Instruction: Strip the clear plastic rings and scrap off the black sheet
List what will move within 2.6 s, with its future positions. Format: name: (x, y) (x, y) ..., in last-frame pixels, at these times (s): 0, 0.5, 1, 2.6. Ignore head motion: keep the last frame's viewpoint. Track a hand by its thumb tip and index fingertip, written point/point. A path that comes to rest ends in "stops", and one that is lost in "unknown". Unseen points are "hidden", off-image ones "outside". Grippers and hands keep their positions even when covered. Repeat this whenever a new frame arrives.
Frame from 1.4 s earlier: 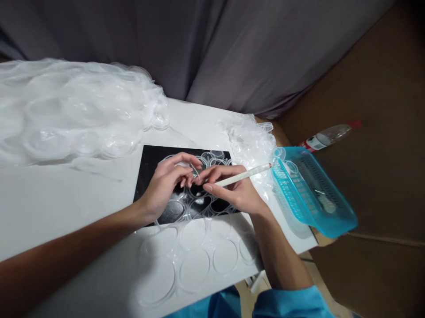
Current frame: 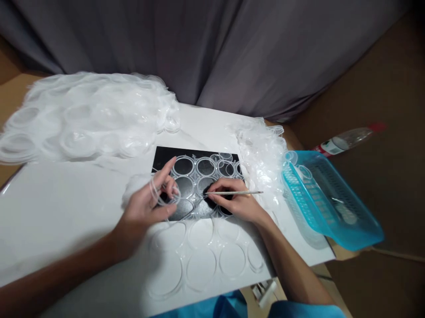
bundle of clear plastic rings: (145, 189) (110, 148) (148, 173) (168, 174)
left hand: (176, 197)/(173, 158) (138, 182)/(143, 156) (144, 152)/(170, 158) (169, 173)/(182, 154)
right hand: (209, 194)/(208, 195) (207, 194)/(207, 195) (214, 194)/(212, 196) (219, 196)/(217, 199)

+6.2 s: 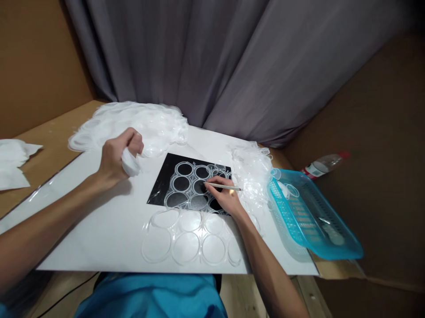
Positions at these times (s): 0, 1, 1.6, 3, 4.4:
thin white picking tool: (224, 185) (217, 192) (218, 193) (212, 196) (216, 193)
right hand: (206, 184)/(205, 186) (199, 190)/(200, 194) stops

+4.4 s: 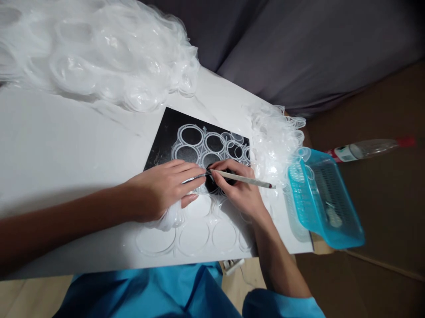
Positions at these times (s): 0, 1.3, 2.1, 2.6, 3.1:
thin white picking tool: (241, 178) (317, 165) (280, 236) (230, 161) (220, 169)
bundle of clear plastic rings: (171, 216) (166, 213) (153, 204) (117, 176) (158, 209)
left hand: (195, 194)/(207, 184) (195, 186)/(213, 175) (186, 177)/(197, 153) (157, 148)/(156, 141) (186, 193)/(184, 184)
right hand: (213, 172)/(212, 176) (263, 143)/(260, 148) (189, 191)/(182, 199) (198, 156)/(201, 164) (192, 167)/(195, 174)

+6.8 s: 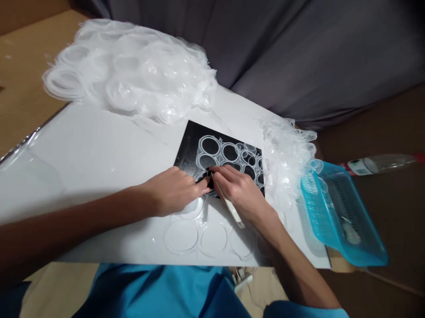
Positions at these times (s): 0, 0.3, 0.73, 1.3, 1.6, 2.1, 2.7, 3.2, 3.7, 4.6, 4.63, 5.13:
thin white picking tool: (227, 201) (237, 157) (288, 121) (260, 217) (279, 200) (245, 226) (238, 149) (239, 151) (239, 151) (284, 119) (291, 118) (276, 164)
bundle of clear plastic rings: hidden hidden hidden (181, 193) (180, 198) (170, 176) (185, 199) (187, 201) (187, 199) (190, 197) (190, 196) (182, 187)
left hand: (199, 188)/(204, 180) (201, 192)/(206, 180) (204, 192)/(208, 182) (203, 170)/(203, 155) (204, 181)/(210, 174) (189, 142)/(191, 142) (198, 177)/(213, 169) (199, 178)/(215, 169) (196, 177)/(214, 168) (204, 176)/(215, 169) (205, 176)/(215, 168) (204, 161)/(215, 142)
right hand: (216, 180)/(211, 186) (226, 147)/(219, 148) (263, 108)/(259, 111) (211, 188)/(209, 193) (217, 182)/(220, 190) (190, 223)/(187, 228) (214, 153)/(216, 156) (216, 153)/(217, 157) (216, 154)/(216, 158) (264, 106)/(260, 110) (270, 104)/(266, 108) (231, 156)/(232, 162)

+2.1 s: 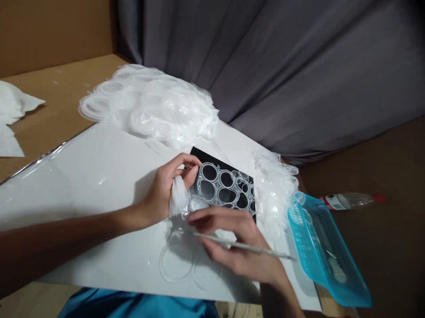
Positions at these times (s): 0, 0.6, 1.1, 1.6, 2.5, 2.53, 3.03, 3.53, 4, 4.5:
thin white picking tool: (243, 246) (236, 178) (236, 179) (236, 179) (272, 157) (277, 158) (266, 195) (248, 198) (255, 214) (249, 184)
bundle of clear plastic rings: (179, 197) (185, 220) (186, 222) (186, 221) (190, 218) (190, 218) (187, 208) (186, 207) (188, 211) (176, 223)
left hand: (199, 170)/(200, 169) (199, 199)/(212, 193) (199, 201)/(213, 193) (197, 200)/(213, 193) (205, 199)/(214, 193) (205, 199)/(214, 193) (208, 186)/(217, 170) (206, 187)/(211, 183) (205, 200)/(204, 200) (204, 205)/(205, 209)
right hand: (198, 242)/(194, 246) (214, 178)/(216, 181) (217, 179)/(217, 182) (217, 180)/(216, 183) (257, 145)/(253, 147) (261, 144)/(258, 147) (231, 184)/(231, 189) (211, 198)/(217, 201) (213, 212)/(213, 216) (231, 181)/(231, 182)

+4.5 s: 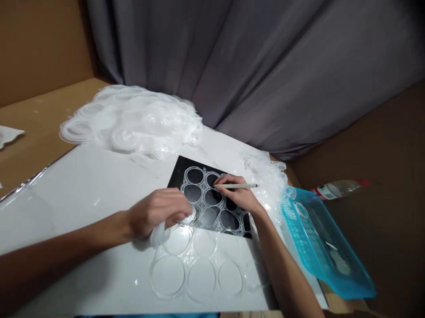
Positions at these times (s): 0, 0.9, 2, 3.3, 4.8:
thin white picking tool: (236, 185) (241, 188) (231, 201) (240, 233) (255, 198)
bundle of clear plastic rings: (158, 234) (192, 214) (196, 214) (194, 199) (214, 221)
left hand: (186, 213)/(190, 216) (214, 201)/(215, 199) (215, 199)/(212, 202) (211, 181)/(215, 178) (215, 207)/(238, 203)
right hand: (218, 185)/(218, 186) (224, 189)/(224, 190) (221, 192)/(217, 194) (213, 224)/(209, 231) (238, 194)/(237, 197)

